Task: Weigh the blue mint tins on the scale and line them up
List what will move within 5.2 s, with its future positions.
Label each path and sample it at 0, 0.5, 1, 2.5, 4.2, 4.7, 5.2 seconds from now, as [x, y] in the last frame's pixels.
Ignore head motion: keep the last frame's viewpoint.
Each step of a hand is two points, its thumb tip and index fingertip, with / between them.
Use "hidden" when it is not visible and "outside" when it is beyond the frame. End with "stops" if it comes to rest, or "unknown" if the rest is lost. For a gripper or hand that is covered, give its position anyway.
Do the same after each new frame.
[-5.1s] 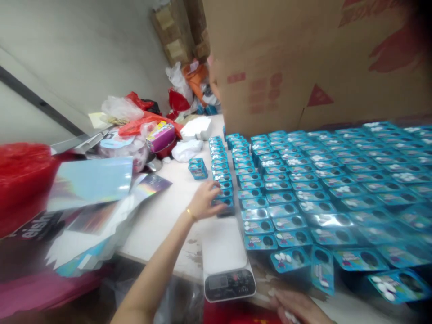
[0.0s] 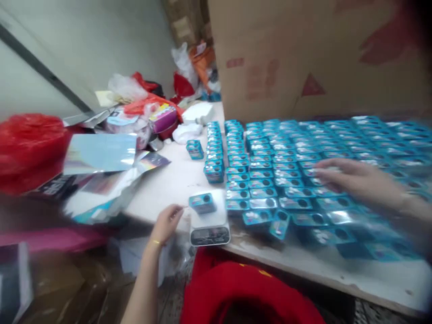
blue mint tin: [215, 173] [215, 173] [215, 173] [215, 173] [213, 169] [207, 185] [200, 204]
left hand: [183, 212]/[182, 214] [177, 223]/[179, 225] [170, 223]/[172, 225] [176, 216]/[178, 216] [214, 175]/[214, 176] unknown

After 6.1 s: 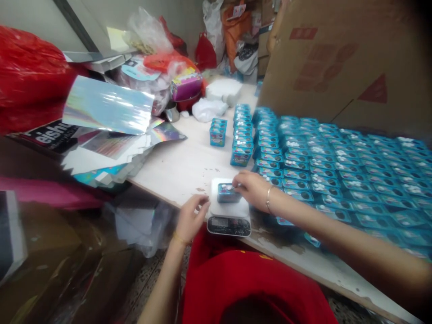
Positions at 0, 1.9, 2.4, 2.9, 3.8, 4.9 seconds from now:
blue mint tin: [228, 192] hidden [242, 189] [233, 191] [233, 191] [241, 187]
handful of white mints: hidden hidden hidden [326, 173] hidden [255, 215]
right hand: [238, 187]/[234, 190] outside unknown

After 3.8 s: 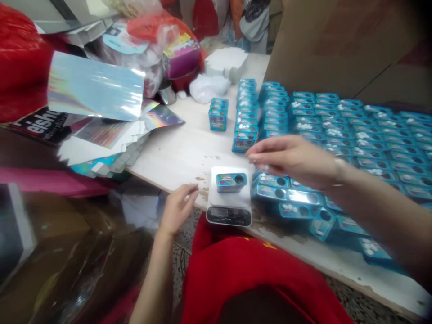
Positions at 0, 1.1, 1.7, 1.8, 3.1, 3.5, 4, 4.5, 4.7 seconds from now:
blue mint tin: [232, 182] [240, 179] [232, 180] [232, 182] [234, 179] [235, 179] [234, 179] [231, 175] [214, 141]
handful of white mints: hidden [255, 209] [245, 208] [249, 207] [264, 243] [274, 239] hidden hidden hidden
left hand: [198, 195]/[199, 189] [240, 194]/[247, 186] [232, 197]/[243, 195] [231, 196]/[241, 193] [225, 178]/[223, 164] [207, 172]/[207, 166] [232, 190]/[229, 167] [233, 181]/[232, 168] [218, 146]/[215, 137]
right hand: [254, 160]/[250, 161] [258, 195]/[254, 197] [252, 192]/[248, 192] [251, 194]/[248, 193] [261, 232]/[252, 226] [271, 226]/[262, 225] [265, 212]/[257, 218] [250, 169]/[243, 177] [263, 185]/[251, 190]

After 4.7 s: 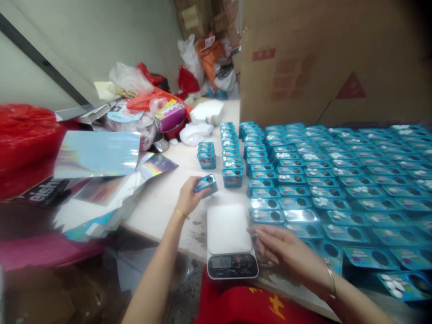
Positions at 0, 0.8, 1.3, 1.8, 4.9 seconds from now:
blue mint tin: [206, 185] [209, 166] stops
blue mint tin: [233, 177] [234, 177] [229, 218] [227, 221] hidden
left hand: [210, 189]/[206, 181] [236, 183]/[236, 184] [236, 228]/[233, 210] [195, 229]/[194, 225] unknown
right hand: [256, 231]/[248, 235] [274, 260]/[263, 268] [279, 285]/[270, 283] [277, 284]/[273, 281] unknown

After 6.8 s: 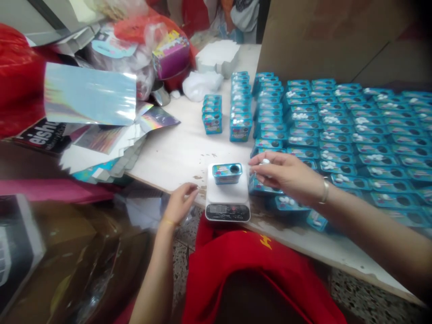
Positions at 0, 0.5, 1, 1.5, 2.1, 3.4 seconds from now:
left hand: [197, 192]/[198, 189] [197, 191]/[198, 188] [196, 191]/[196, 188] [216, 188]/[206, 165] [201, 175]/[200, 165] [213, 179]/[210, 163]
right hand: [251, 170]/[251, 166] [235, 162]/[233, 158] [259, 160]/[251, 164] [249, 166]/[245, 170] [264, 166]/[256, 169] [261, 218]/[259, 230]

